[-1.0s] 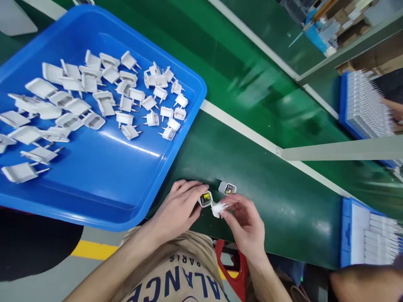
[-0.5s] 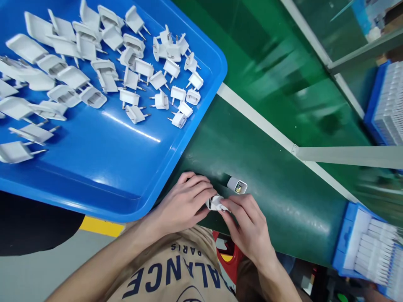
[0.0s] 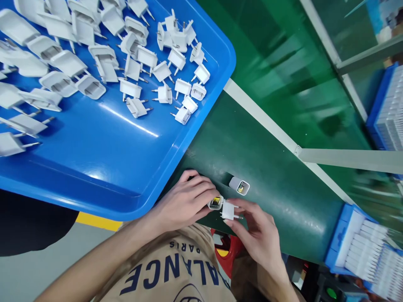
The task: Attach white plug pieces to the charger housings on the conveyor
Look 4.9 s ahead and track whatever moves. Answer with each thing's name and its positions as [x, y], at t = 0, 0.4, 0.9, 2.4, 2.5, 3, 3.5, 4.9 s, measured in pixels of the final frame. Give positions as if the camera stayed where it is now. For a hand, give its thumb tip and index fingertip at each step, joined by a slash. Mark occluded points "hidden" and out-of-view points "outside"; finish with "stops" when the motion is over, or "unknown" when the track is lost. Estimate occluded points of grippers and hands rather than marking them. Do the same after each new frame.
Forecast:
white charger housing: [215, 203] [215, 202] [215, 203] [213, 205] [212, 202] [257, 203] [305, 204] [305, 204]
white two-pin plug piece: [229, 211] [225, 213] [226, 208] [217, 206] [216, 203] [264, 206] [317, 210] [317, 210]
white charger housing: [239, 185] [239, 185] [239, 185] [239, 185] [239, 185] [239, 185] [239, 185] [231, 199]
white two-pin plug piece: hidden hidden hidden hidden hidden hidden [237, 250] [250, 204]
left hand: [213, 204]/[219, 197] [213, 204]/[218, 197] [213, 203]/[219, 198] [214, 202]/[216, 198] [216, 204]/[217, 200] outside [190, 212]/[188, 201] [235, 201]/[235, 193]
right hand: [225, 218]/[227, 203] [230, 216]/[227, 209] [226, 211]/[224, 205] [222, 205]/[213, 202] [221, 204]/[213, 202] unknown

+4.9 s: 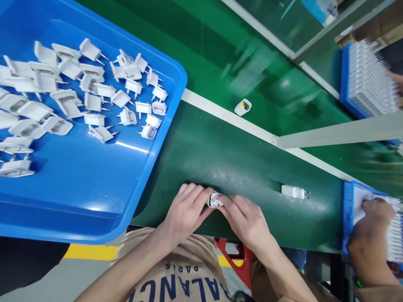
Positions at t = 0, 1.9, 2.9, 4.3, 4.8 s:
white charger housing: [211, 200] hidden [283, 184] stops
white two-pin plug piece: [216, 200] hidden [293, 186] stops
white charger housing: [243, 107] hidden [228, 189] [213, 205] [207, 204]
white two-pin plug piece: hidden outside [248, 207] [230, 203] [211, 203]
left hand: [214, 202]/[214, 194] outside [230, 220]/[233, 184] [214, 205]/[210, 198] [215, 205]/[208, 198]
right hand: [218, 204]/[215, 199] [270, 122]/[265, 131] [233, 209]/[235, 190] [230, 210]/[218, 207] [220, 210]/[212, 205]

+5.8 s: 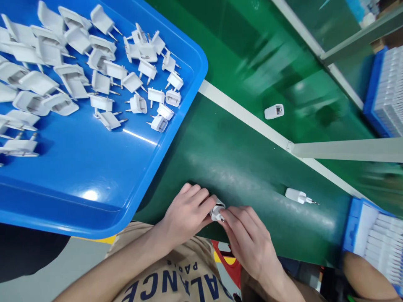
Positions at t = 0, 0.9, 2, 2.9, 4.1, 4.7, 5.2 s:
white charger housing: [216, 209] [224, 205] hidden [295, 207] stops
white two-pin plug piece: [218, 216] [233, 210] hidden [311, 214] stops
white charger housing: [274, 112] [274, 112] [230, 180] [228, 190] [219, 191] [219, 192] [220, 186]
white two-pin plug piece: hidden hidden outside [249, 196] [224, 193] [224, 192] [223, 189]
left hand: [221, 210]/[215, 202] [222, 215]/[216, 197] outside [226, 196]/[236, 186] [222, 196]/[222, 190] stops
right hand: [225, 219]/[217, 212] [237, 207]/[228, 203] [232, 184]/[231, 165] [263, 206]/[256, 202] [229, 205]/[226, 199] [230, 201]/[227, 201] [227, 199]/[225, 198]

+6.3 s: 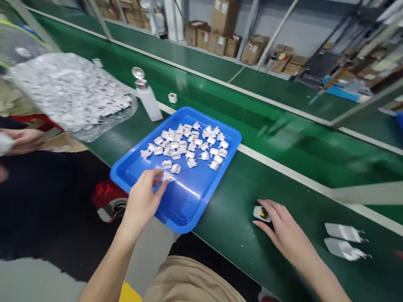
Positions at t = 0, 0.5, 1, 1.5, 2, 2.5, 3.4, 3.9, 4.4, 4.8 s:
white charger housing: [261, 214] [264, 214] [264, 231] [250, 226] [248, 224] stops
white two-pin plug piece: [167, 177] [286, 224] [284, 229] [274, 231] [256, 227] [259, 241] [264, 265] [267, 264] [263, 267] [261, 263]
left hand: [167, 180]/[165, 175] [262, 222]/[270, 202] [264, 237]/[262, 218] [248, 226]/[250, 216] [251, 236]/[251, 220] [257, 247]/[262, 251] [268, 271]/[266, 272] [260, 267]/[271, 269] [247, 263]/[249, 263] [248, 265]/[251, 269]
right hand: [260, 221]/[258, 203] [287, 228]/[280, 220] [286, 229]/[283, 223] [275, 236]/[272, 224] [257, 223]/[259, 227] [262, 246]/[259, 236] [273, 270]/[259, 253] [274, 270]/[261, 249] [272, 265]/[262, 254] [268, 269]/[258, 250]

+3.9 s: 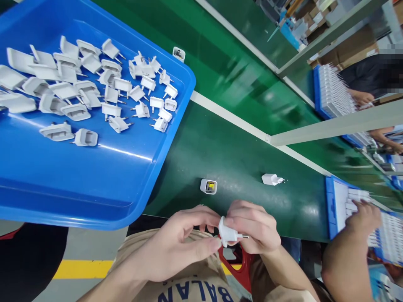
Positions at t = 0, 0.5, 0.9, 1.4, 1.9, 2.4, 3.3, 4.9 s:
white two-pin plug piece: [228, 232] [224, 232] [222, 232] [222, 233] [216, 235] [214, 240] [210, 188] [209, 186]
left hand: [222, 238]/[231, 232] [208, 233]/[210, 234] [209, 235]/[212, 239] [210, 237]/[211, 242] [207, 234]/[205, 243] [208, 240]/[203, 250] [208, 191]/[209, 183] [205, 189]/[210, 180]
right hand: [235, 236]/[223, 222] [233, 230]/[223, 218] [229, 236]/[220, 223] [230, 237]/[221, 224] [220, 236]/[215, 227] [219, 243]/[212, 230] [213, 190]/[211, 189] [215, 186]/[208, 185]

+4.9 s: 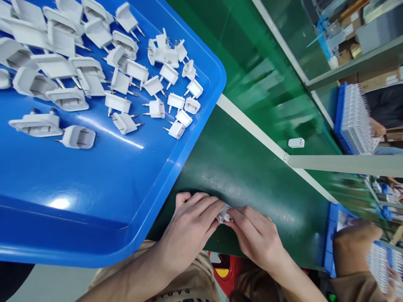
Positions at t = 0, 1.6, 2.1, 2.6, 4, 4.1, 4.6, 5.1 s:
white charger housing: [222, 214] hidden hidden [250, 213] hidden hidden [305, 214] [305, 214]
white two-pin plug piece: [225, 216] hidden hidden [250, 206] hidden hidden [319, 221] [319, 221]
white charger housing: [297, 143] [297, 143] [297, 143] outside [223, 217] [221, 214] [214, 205] hidden
white charger housing: hidden hidden hidden hidden hidden [278, 80] [269, 248] [263, 210]
white two-pin plug piece: [78, 137] [78, 137] [78, 137] [78, 137] [78, 137] [78, 137] [171, 176] [225, 199]
right hand: [232, 217]/[224, 215] [308, 126]/[316, 124] [318, 122]/[328, 118] [351, 165]/[358, 165] [253, 77]/[255, 69] [244, 69]/[250, 65] [245, 203]/[249, 178] [252, 232]/[256, 233]

